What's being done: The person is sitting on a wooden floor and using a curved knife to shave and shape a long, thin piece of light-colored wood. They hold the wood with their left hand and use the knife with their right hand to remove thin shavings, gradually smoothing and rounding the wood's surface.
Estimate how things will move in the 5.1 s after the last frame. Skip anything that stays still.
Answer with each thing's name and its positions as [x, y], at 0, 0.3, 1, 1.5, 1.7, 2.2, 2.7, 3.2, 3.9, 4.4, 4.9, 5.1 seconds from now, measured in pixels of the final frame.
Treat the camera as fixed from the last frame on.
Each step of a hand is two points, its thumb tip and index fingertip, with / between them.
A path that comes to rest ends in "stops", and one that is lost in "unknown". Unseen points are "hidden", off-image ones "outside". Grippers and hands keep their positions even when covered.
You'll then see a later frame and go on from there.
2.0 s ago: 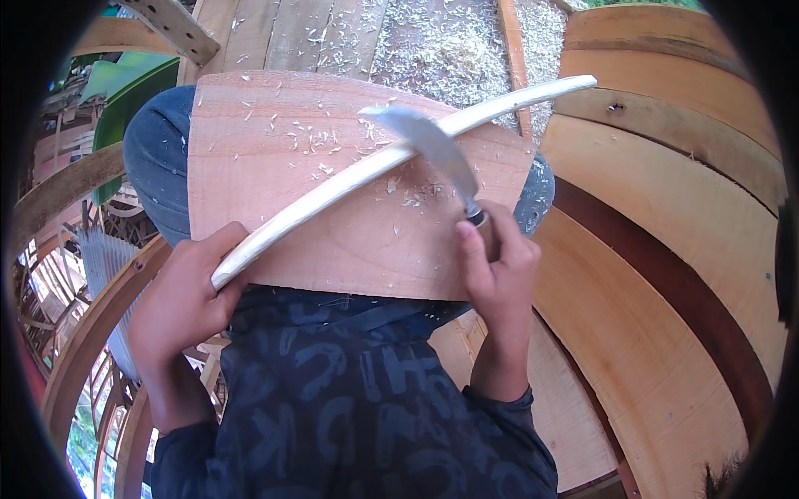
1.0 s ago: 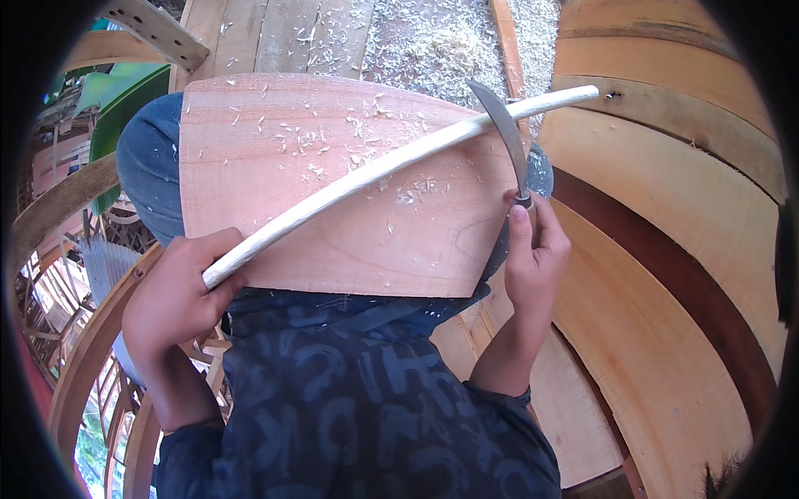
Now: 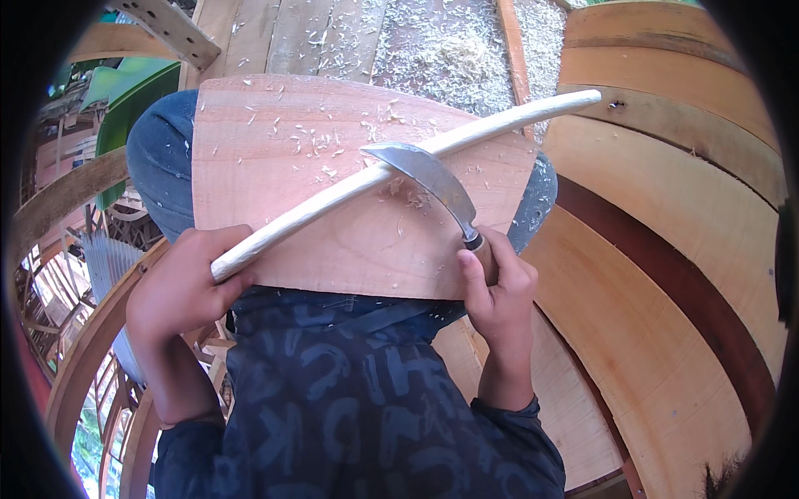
curved knife: [449, 193] [466, 168] [568, 148] [545, 135] [454, 159] [588, 144] [551, 154] [508, 144] [544, 152] [487, 143] [543, 144] [558, 140]
right hand: [475, 240]/[476, 236] [475, 230]/[485, 212] [546, 198]/[545, 205] [525, 191]/[527, 202] [474, 215]/[481, 225] [567, 188]/[566, 194] [537, 212]/[538, 211] [507, 203]/[513, 211] [537, 212]/[536, 226] [484, 205]/[494, 209] [527, 197]/[526, 213] [546, 192]/[540, 206]

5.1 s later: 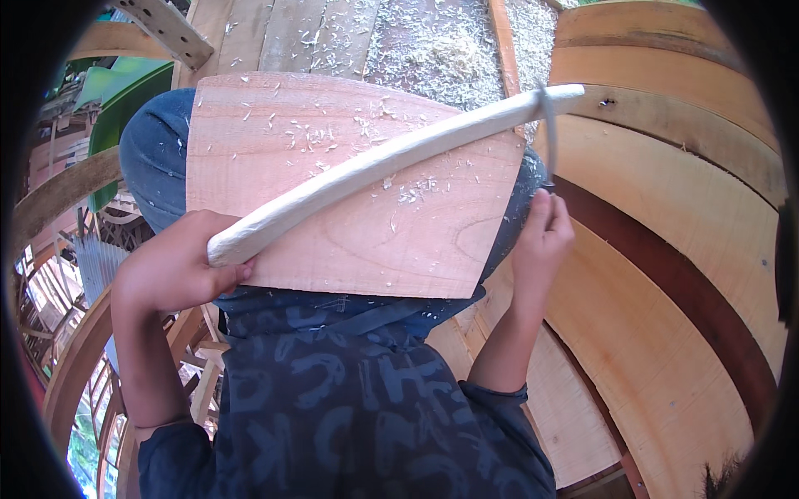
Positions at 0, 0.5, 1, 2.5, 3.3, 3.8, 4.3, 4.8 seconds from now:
long light-colored wood piece: [387, 158] [381, 167] [369, 179] [360, 203] [360, 191] [358, 190] [357, 193] [360, 186]
curved knife: [551, 140] [447, 211] [423, 214] [514, 200] [406, 213] [497, 177] [436, 194] [462, 193]
left hand: [246, 277]/[242, 268] [234, 247]/[209, 224] [232, 267]/[201, 233] [235, 324]/[211, 284] [229, 321]/[211, 277] [224, 328]/[206, 279] [224, 325]/[208, 277] [227, 321]/[208, 277]
right hand: [538, 190]/[533, 205] [451, 266]/[464, 258] [429, 261]/[445, 275] [508, 244]/[514, 275] [433, 254]/[469, 279] [472, 230]/[499, 261] [439, 242]/[473, 269] [458, 244]/[489, 278]

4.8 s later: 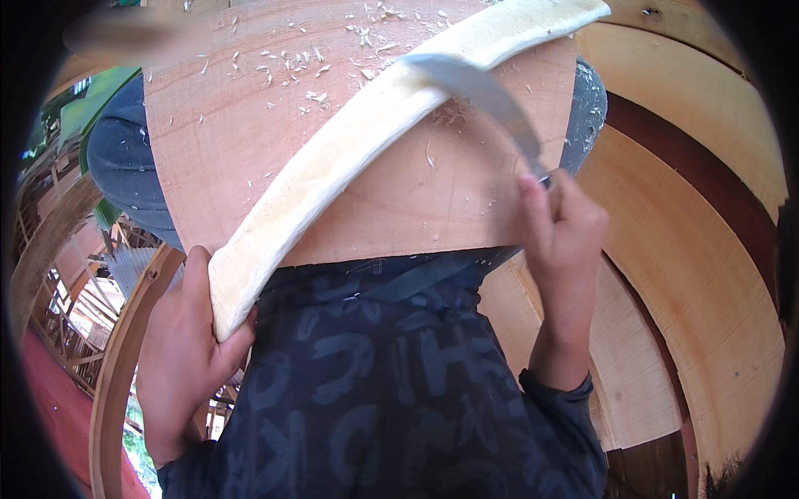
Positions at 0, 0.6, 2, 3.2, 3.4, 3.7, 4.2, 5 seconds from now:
curved knife: [502, 110] [497, 86] [437, 134] [522, 91] [543, 63] [552, 65] [476, 95] [564, 69]
right hand: [509, 174]/[549, 214] [509, 156]/[548, 197] [478, 196]/[506, 184] [541, 162]/[556, 174] [544, 135]/[564, 148] [558, 126]/[578, 151] [518, 154]/[547, 177] [564, 125]/[576, 153]

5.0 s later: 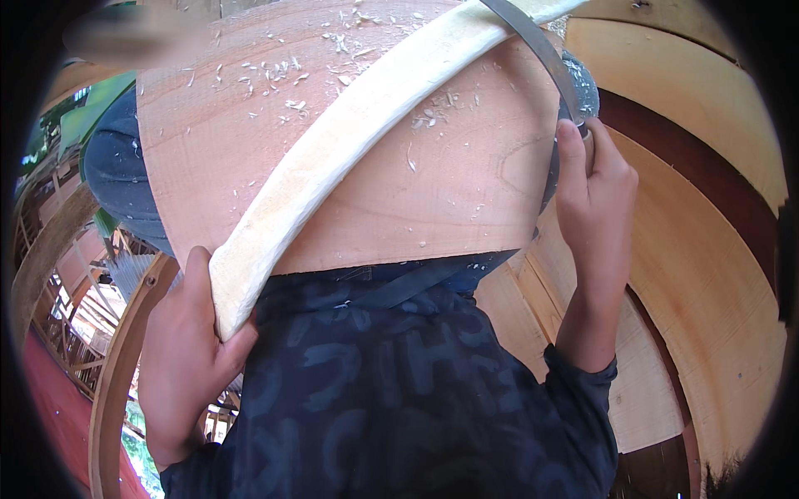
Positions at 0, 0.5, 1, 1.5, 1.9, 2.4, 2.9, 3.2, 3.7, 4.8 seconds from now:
long light-colored wood piece: [360, 115] [363, 111] [371, 111] [362, 89] [369, 79] [361, 76] [362, 76] [366, 80] [358, 80] [361, 90]
curved knife: [553, 65] [456, 100] [615, 66] [517, 67] [524, 60] [468, 93] [497, 90] [577, 85] [539, 64] [494, 75]
left hand: [236, 320]/[209, 266] [240, 316]/[213, 265] [242, 316]/[210, 260] [221, 266]/[169, 232] [218, 245]/[171, 214] [195, 205]/[175, 227] [194, 207]/[184, 219] [197, 206]/[188, 211] stops
right hand: [554, 121]/[568, 151] [493, 160]/[523, 169] [607, 114]/[610, 139] [517, 133]/[526, 129] [518, 128]/[527, 127] [482, 133]/[496, 158] [510, 123]/[528, 155] [581, 126]/[582, 163] [554, 102]/[559, 137] [507, 115]/[524, 152]

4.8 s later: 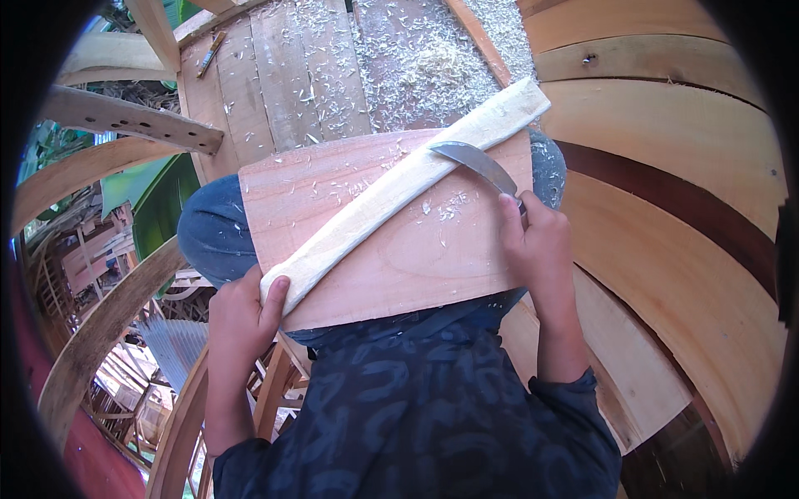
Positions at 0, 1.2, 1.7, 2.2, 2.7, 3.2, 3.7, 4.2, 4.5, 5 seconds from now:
long light-colored wood piece: [397, 190] [392, 190] [395, 185] [392, 182] [389, 178] [393, 172] [395, 168] [392, 168] [385, 167] [376, 171]
curved knife: [487, 168] [564, 154] [551, 153] [512, 157] [494, 160] [493, 162] [493, 156] [482, 163] [534, 131] [567, 116]
left hand: [284, 278]/[270, 280] [285, 276]/[269, 282] [282, 273]/[267, 280] [277, 271]/[264, 289] [270, 269]/[255, 298] [264, 267]/[249, 296] [262, 263]/[244, 296] [256, 256]/[241, 289] [253, 252]/[238, 282] [252, 248]/[239, 282]
right hand: [499, 198]/[515, 220] [568, 188]/[563, 208] [554, 186]/[556, 210] [530, 191]/[537, 214] [510, 192]/[521, 213] [509, 193]/[523, 209] [510, 187]/[525, 206] [508, 188]/[524, 209] [542, 168]/[548, 187] [568, 148]/[571, 174]

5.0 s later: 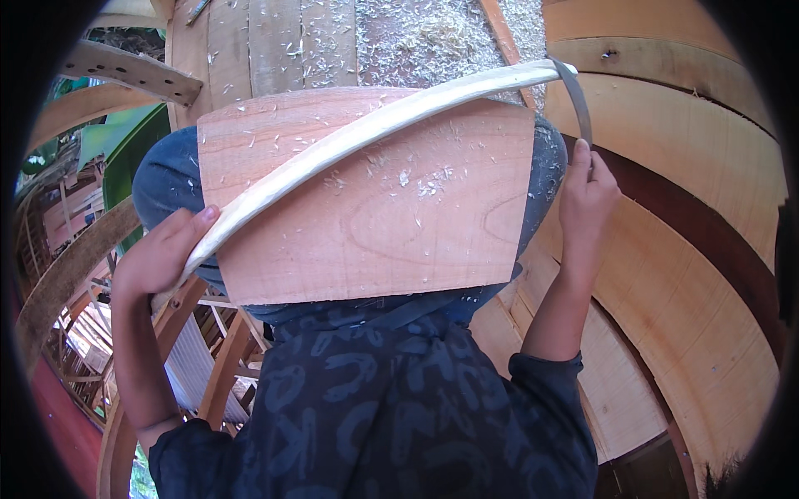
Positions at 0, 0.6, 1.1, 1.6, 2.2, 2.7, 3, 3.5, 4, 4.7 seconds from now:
long light-colored wood piece: [356, 133] [346, 138] [347, 134] [338, 136] [334, 148] [333, 140] [341, 135] [338, 136] [342, 142] [333, 147]
curved knife: [579, 105] [566, 105] [534, 104] [521, 96] [562, 108] [544, 91] [545, 93] [522, 105] [517, 106] [524, 104]
left hand: [209, 206]/[195, 244] [207, 199]/[195, 249] [206, 195]/[197, 249] [211, 191]/[202, 248] [217, 188]/[210, 246] [215, 190]/[200, 254] [213, 189]/[202, 250] [212, 191]/[201, 251] [214, 194]/[204, 243] [222, 189]/[206, 247]
right hand: [575, 138]/[573, 167] [562, 147]/[565, 168] [542, 144]/[548, 174] [524, 135]/[535, 161] [555, 145]/[551, 174] [548, 135]/[546, 157] [549, 134]/[548, 156] [535, 150]/[538, 176] [527, 147]/[533, 177] [522, 149]/[525, 172]

